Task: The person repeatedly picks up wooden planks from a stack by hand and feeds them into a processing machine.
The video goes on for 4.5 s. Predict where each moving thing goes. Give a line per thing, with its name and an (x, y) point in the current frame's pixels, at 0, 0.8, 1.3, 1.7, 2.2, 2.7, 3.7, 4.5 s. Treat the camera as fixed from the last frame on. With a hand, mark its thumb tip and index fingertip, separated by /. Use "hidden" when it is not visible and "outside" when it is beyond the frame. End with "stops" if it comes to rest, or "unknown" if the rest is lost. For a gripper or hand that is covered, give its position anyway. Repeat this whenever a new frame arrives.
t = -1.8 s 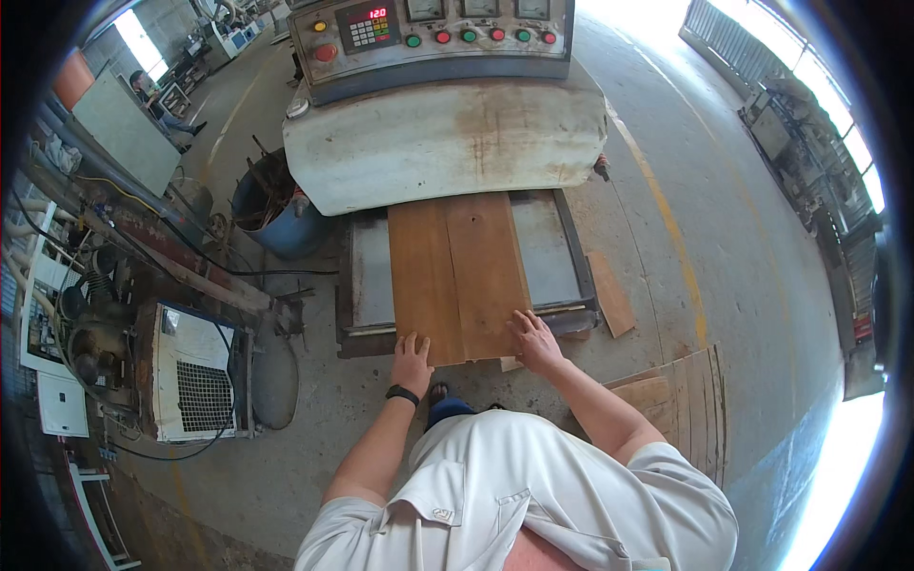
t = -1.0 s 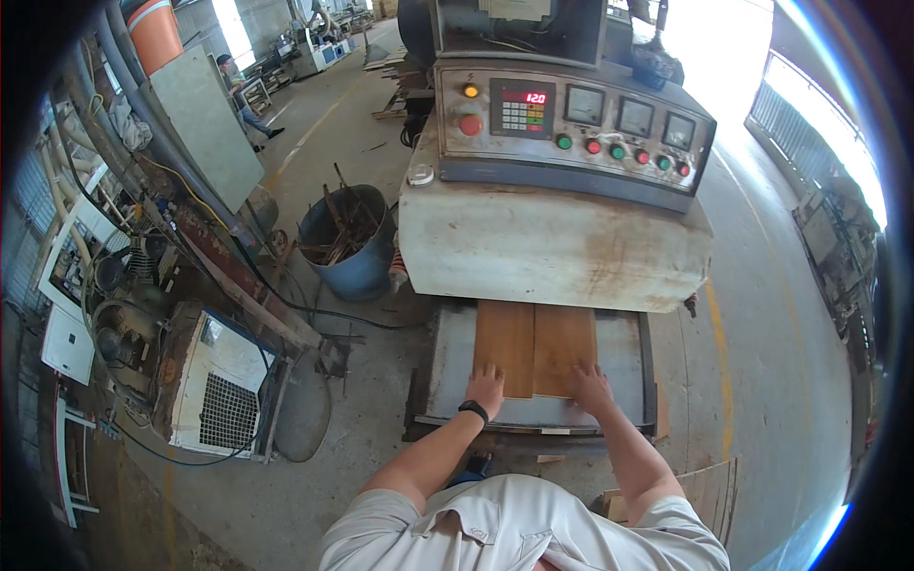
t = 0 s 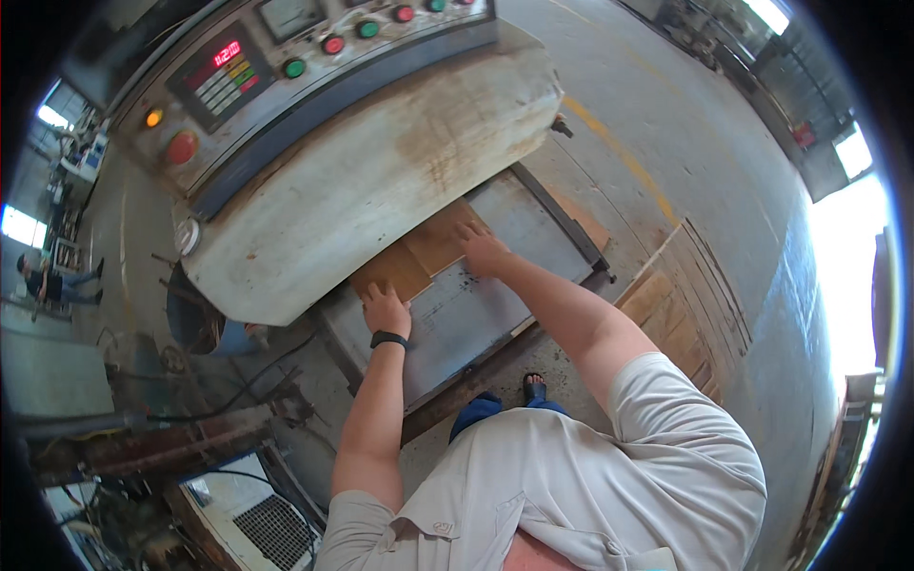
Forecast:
brown wooden plank: (390, 274) (421, 293) hidden hidden hidden hidden hidden hidden
narrow wooden plank: hidden (695, 421) (695, 421) (695, 421) (695, 421) (695, 421) (699, 414) (722, 410)
wide wavy-edged wooden plank: hidden (702, 439) (702, 439) (702, 439) (702, 439) (702, 439) (706, 430) (724, 446)
left hand: (407, 304)/(388, 284) (554, 376)/(558, 357) (579, 415)/(578, 402) (563, 423)/(558, 412) (678, 396)/(675, 389) (675, 424)/(670, 418) (668, 440)/(662, 423) (693, 412)/(691, 405)
right hand: (471, 257)/(460, 240) (607, 426)/(609, 419) (552, 543)/(553, 542) (593, 522)/(594, 521) (648, 518)/(648, 518) (678, 498)/(676, 498) (682, 459)/(682, 464) (699, 483)/(700, 481)

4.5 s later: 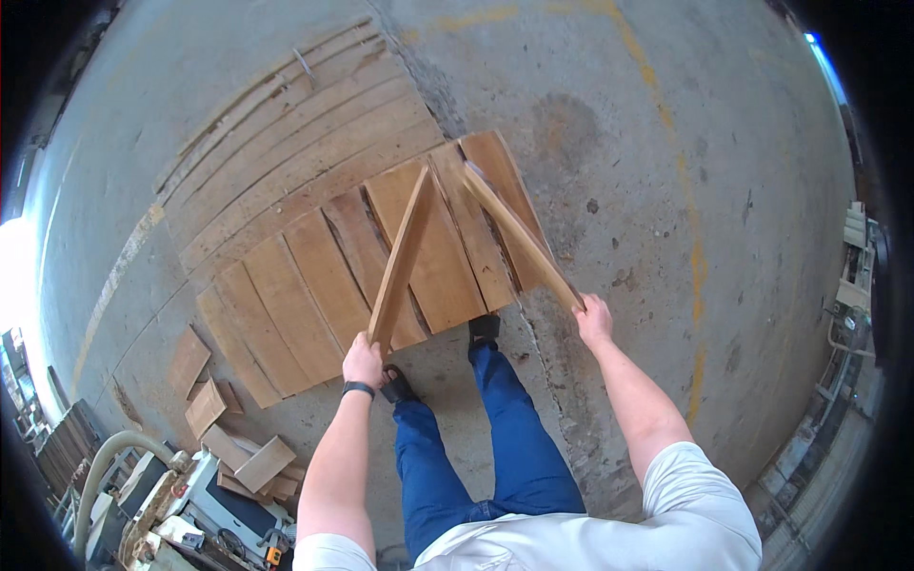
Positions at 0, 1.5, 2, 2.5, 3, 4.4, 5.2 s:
narrow wooden plank: (401, 257) outside outside outside outside outside outside
wide wavy-edged wooden plank: (521, 234) (416, 445) (303, 525) outside outside outside outside
left hand: (376, 344)/(367, 337) outside outside outside outside outside outside
right hand: (576, 309)/(579, 295) (498, 445)/(503, 426) (373, 526)/(370, 514) outside outside outside outside

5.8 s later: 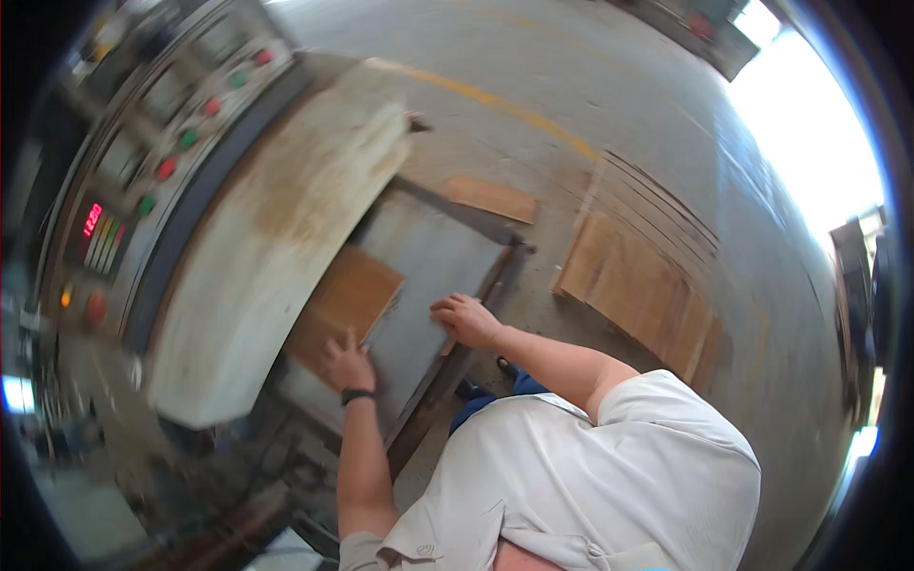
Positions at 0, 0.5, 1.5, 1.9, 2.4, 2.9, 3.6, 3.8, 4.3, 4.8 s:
left hand: (366, 348)/(350, 329) (352, 325)/(338, 306) (559, 390)/(557, 381) (576, 371)/(574, 364) (604, 328)/(599, 325) (613, 348)/(605, 343) (633, 355)/(627, 350) (612, 340)/(606, 336) (564, 299)/(554, 289) (563, 292)/(551, 280)
right hand: (447, 327)/(435, 318) (566, 401)/(564, 395) (790, 530)/(796, 527) unknown

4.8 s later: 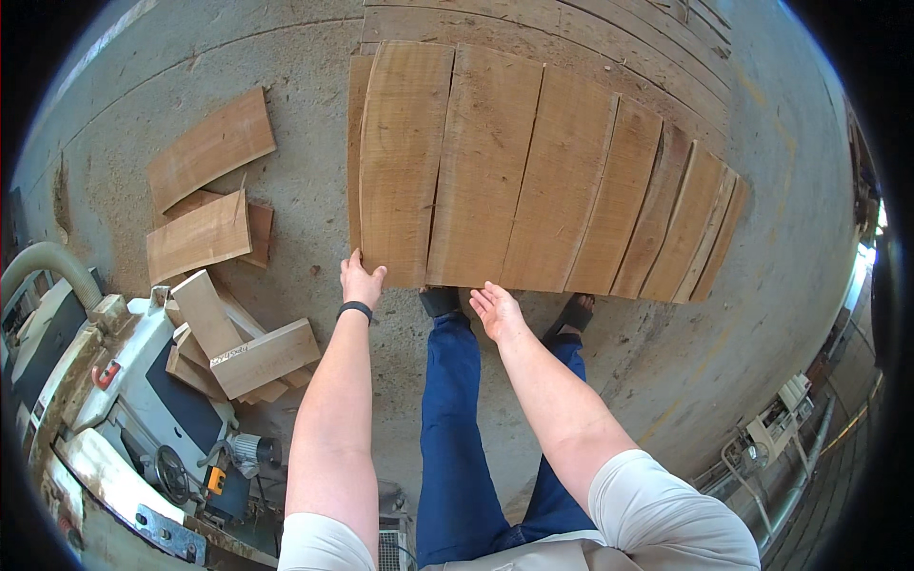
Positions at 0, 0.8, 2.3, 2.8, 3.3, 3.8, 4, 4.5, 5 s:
curved-edge wooden plank: (400, 164) (430, 148) outside outside outside outside outside outside outside
light brown wooden plank: (483, 168) (522, 131) (550, 433) (309, 566) (234, 519) (207, 502) (214, 524) stops
left hand: (385, 271)/(356, 251) (394, 284)/(384, 250) outside outside outside outside outside outside outside
right hand: (487, 283)/(488, 283) (548, 248)/(550, 237) (645, 529)/(642, 511) outside outside outside/(268, 567) outside stops

